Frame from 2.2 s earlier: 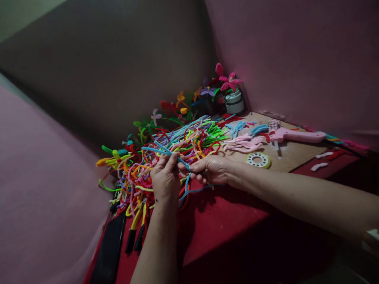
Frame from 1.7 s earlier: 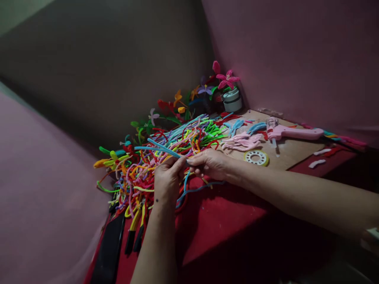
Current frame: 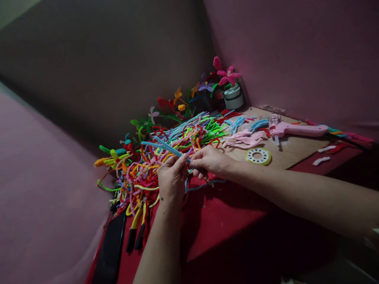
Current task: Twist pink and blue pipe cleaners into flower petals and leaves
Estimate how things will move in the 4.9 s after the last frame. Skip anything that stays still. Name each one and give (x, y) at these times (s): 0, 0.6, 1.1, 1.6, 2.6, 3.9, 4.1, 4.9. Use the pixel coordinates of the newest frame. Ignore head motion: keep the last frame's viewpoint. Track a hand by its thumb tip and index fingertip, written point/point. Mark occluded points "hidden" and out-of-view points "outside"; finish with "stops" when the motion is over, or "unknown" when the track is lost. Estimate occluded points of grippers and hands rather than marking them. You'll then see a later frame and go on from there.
left hand: (188, 155)/(185, 163) (185, 156)/(177, 166) (183, 154)/(183, 164) (187, 156)/(187, 157) (188, 168)/(187, 172) (186, 159)/(186, 163) (183, 158)/(184, 163) (182, 162)/(183, 163)
right hand: (188, 166)/(191, 170) (187, 165)/(187, 167) (187, 161)/(188, 162) (190, 161)/(191, 162) (190, 165)/(189, 169) (191, 162)/(190, 167) (187, 163)/(190, 168) (187, 162)/(188, 165)

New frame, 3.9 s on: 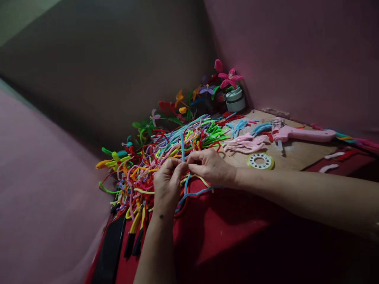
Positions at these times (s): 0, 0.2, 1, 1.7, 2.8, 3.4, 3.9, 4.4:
light blue pipe cleaner: (184, 158) (181, 159) (185, 162) (184, 171) (187, 171) (189, 173) stops
right hand: (190, 167)/(190, 173) (186, 168)/(189, 173) (186, 168)/(187, 170) (183, 174)/(192, 181) (186, 177)/(189, 183) (188, 180)/(194, 187) (186, 180)/(187, 184) (186, 179)/(188, 185)

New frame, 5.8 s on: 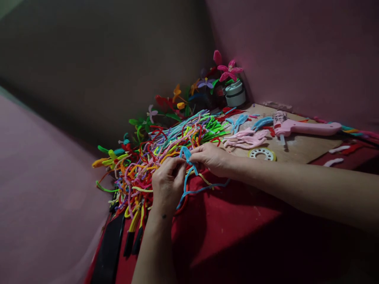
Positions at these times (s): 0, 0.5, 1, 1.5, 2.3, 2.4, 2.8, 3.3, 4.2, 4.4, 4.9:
left hand: (186, 165)/(188, 165) (184, 167)/(185, 162) (187, 162)/(179, 156) (187, 163)/(182, 165) (191, 165)/(183, 157) (192, 166)/(183, 155) (196, 172)/(193, 157) (197, 173)/(194, 160) (192, 164)/(189, 160) (192, 165)/(192, 163) (194, 168)/(192, 172)
right hand: (191, 162)/(191, 165) (187, 167)/(183, 171) (187, 158)/(185, 160) (187, 162)/(186, 165) (185, 158)/(185, 160) (186, 159)/(186, 160) (187, 165)/(187, 164) (188, 161)/(189, 161) (189, 160)/(193, 160) (187, 162)/(191, 161) (186, 155)/(191, 159)

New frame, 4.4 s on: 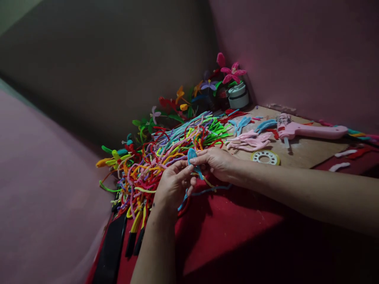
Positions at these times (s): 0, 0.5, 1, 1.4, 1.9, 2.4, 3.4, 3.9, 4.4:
left hand: (195, 166)/(195, 164) (197, 169)/(195, 173) (197, 168)/(198, 170) (198, 168)/(196, 169) (188, 162)/(186, 163) (189, 163)/(188, 165) (192, 163)/(191, 159) (195, 164)/(194, 170) (189, 169)/(187, 173)
right hand: (190, 163)/(195, 162) (189, 156)/(195, 161) (188, 153)/(196, 157) (189, 149)/(196, 153) (186, 163)/(193, 164) (190, 157)/(190, 156) (189, 161)/(192, 161) (190, 150)/(192, 154) (191, 149)/(194, 151)

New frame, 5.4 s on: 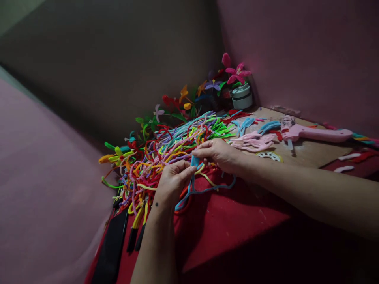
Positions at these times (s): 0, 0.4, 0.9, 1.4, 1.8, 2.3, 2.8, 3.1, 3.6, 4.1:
light blue pipe cleaner: (195, 162) (196, 162) (196, 160) (193, 167) (191, 160) (192, 162) (187, 168) (187, 167) (194, 160) (193, 164)
left hand: (199, 167)/(194, 174) (200, 167)/(195, 175) (201, 165)/(197, 175) (197, 168)/(193, 179) (195, 166)/(193, 177) (191, 165)/(190, 167) (189, 166)/(192, 169) (188, 165)/(189, 165) (195, 170)/(195, 169) (192, 168)/(194, 164)
right hand: (192, 150)/(197, 157) (192, 152)/(201, 157) (194, 150)/(195, 154) (191, 158)/(195, 162) (190, 163)/(197, 168) (189, 163)/(198, 168) (186, 180)/(197, 185) (188, 175)/(197, 182) (189, 166)/(198, 167) (192, 171)/(200, 172)

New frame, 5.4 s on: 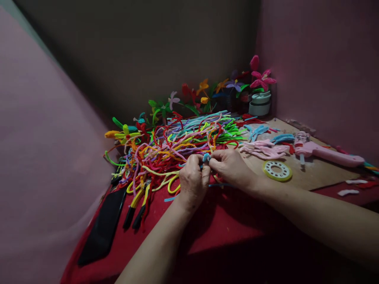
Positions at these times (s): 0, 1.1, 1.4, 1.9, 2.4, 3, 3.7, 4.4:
light blue pipe cleaner: (206, 159) (199, 159) (197, 160) (200, 161) (201, 163) (200, 164) (204, 155) (205, 155)
right hand: (210, 162)/(214, 170) (200, 168)/(204, 174) (201, 171)/(203, 173) (203, 171)/(207, 175) (201, 171)/(205, 174) (201, 164)/(202, 168) (203, 159)/(205, 163) (204, 160)/(208, 163)

